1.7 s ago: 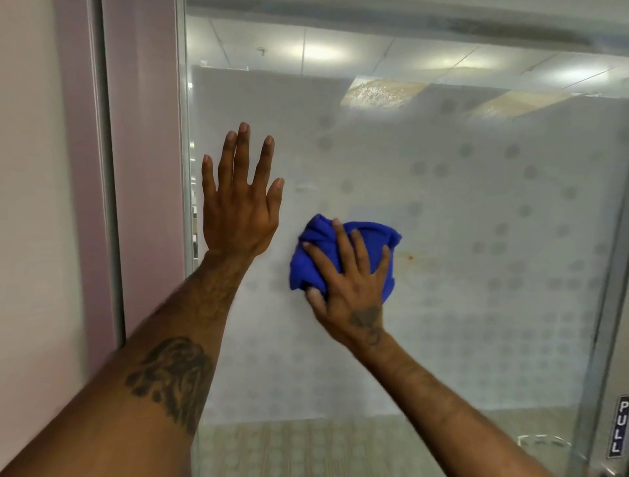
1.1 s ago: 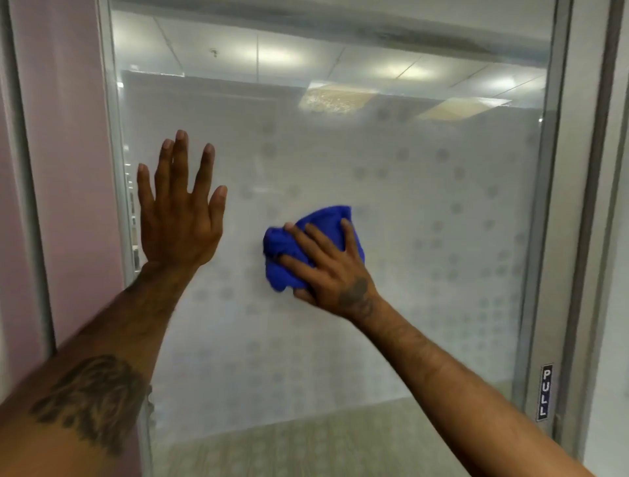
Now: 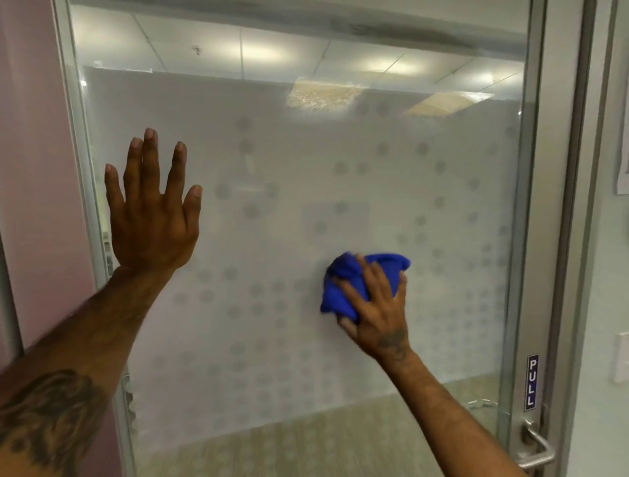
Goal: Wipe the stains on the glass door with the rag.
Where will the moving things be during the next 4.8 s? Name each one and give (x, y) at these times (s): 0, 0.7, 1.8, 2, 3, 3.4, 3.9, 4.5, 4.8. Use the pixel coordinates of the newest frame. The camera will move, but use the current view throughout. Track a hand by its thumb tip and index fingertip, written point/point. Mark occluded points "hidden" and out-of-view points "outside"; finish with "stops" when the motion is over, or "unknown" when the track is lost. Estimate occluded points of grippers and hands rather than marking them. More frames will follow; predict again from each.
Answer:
blue cloth rag: (364, 281) (356, 232) (287, 231) (272, 255) (330, 270) (434, 236) (382, 289) (244, 353) (255, 411)
right hand: (337, 304)/(340, 275) (324, 249)/(334, 217) (254, 252)/(257, 218) (239, 277)/(238, 245) (310, 296)/(307, 277) (411, 254)/(415, 226) (354, 289)/(366, 267) (216, 380)/(218, 353) (231, 450)/(230, 417)

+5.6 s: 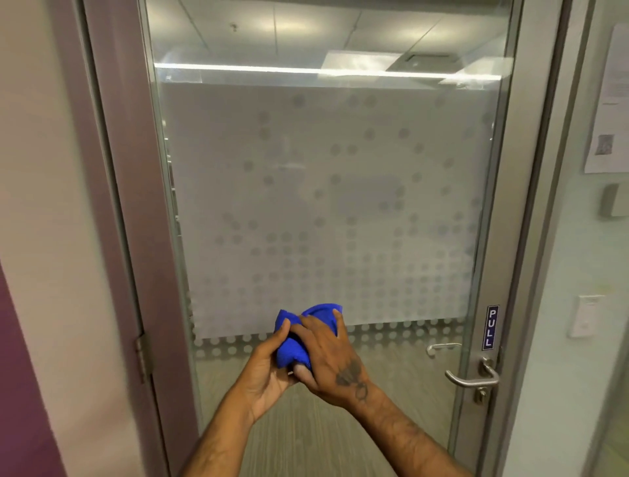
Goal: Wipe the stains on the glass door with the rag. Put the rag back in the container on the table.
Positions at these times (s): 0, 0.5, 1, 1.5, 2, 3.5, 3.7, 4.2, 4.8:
blue cloth rag: (306, 332) (296, 288) (273, 225) (272, 282) (337, 312) (328, 360) (347, 369) (544, 454) outside
left hand: (295, 324)/(313, 329) (235, 271)/(250, 279) (219, 182)/(216, 162) (225, 189)/(222, 167) (219, 209)/(206, 182) (303, 329)/(322, 335) (328, 334)/(342, 343) (506, 396)/(514, 404) outside
right hand: (293, 361)/(291, 325) (298, 313)/(291, 282) (246, 244)/(244, 220) (259, 304)/(249, 295) (332, 331)/(316, 332) (339, 344)/(337, 345) (362, 357)/(363, 355) (579, 451)/(572, 448) unknown

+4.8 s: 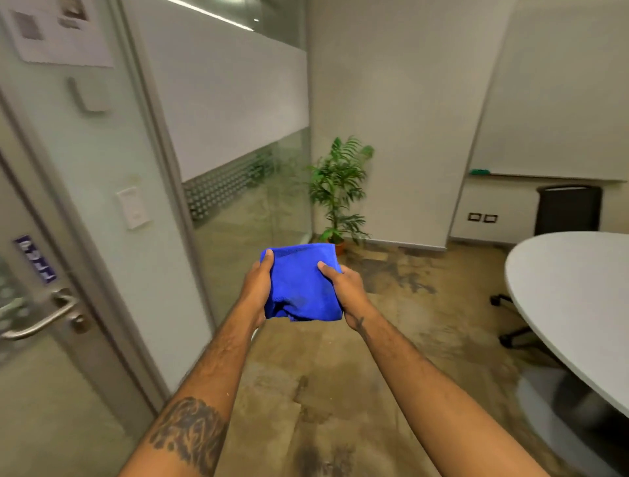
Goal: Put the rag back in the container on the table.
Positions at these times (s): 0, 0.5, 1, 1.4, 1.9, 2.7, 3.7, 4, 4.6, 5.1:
blue cloth rag: (302, 283) (430, 267) (523, 265) (618, 300) outside outside outside outside outside outside
left hand: (270, 252)/(283, 261) (410, 232)/(414, 244) (506, 227)/(510, 240) (614, 263)/(604, 273) outside outside outside outside outside outside
right hand: (319, 265)/(316, 271) (454, 253)/(447, 268) (553, 258)/(544, 267) outside outside outside outside outside outside outside

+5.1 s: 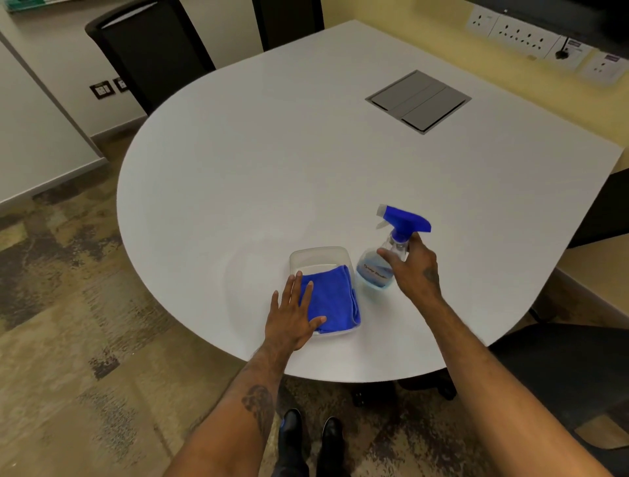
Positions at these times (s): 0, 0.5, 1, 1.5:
clear spray bottle with blue trigger: (387, 251) (339, 230) (324, 245) (325, 239)
right hand: (380, 250)/(397, 240) (335, 230)/(345, 216) (318, 247)/(324, 229) (322, 245)/(337, 215)

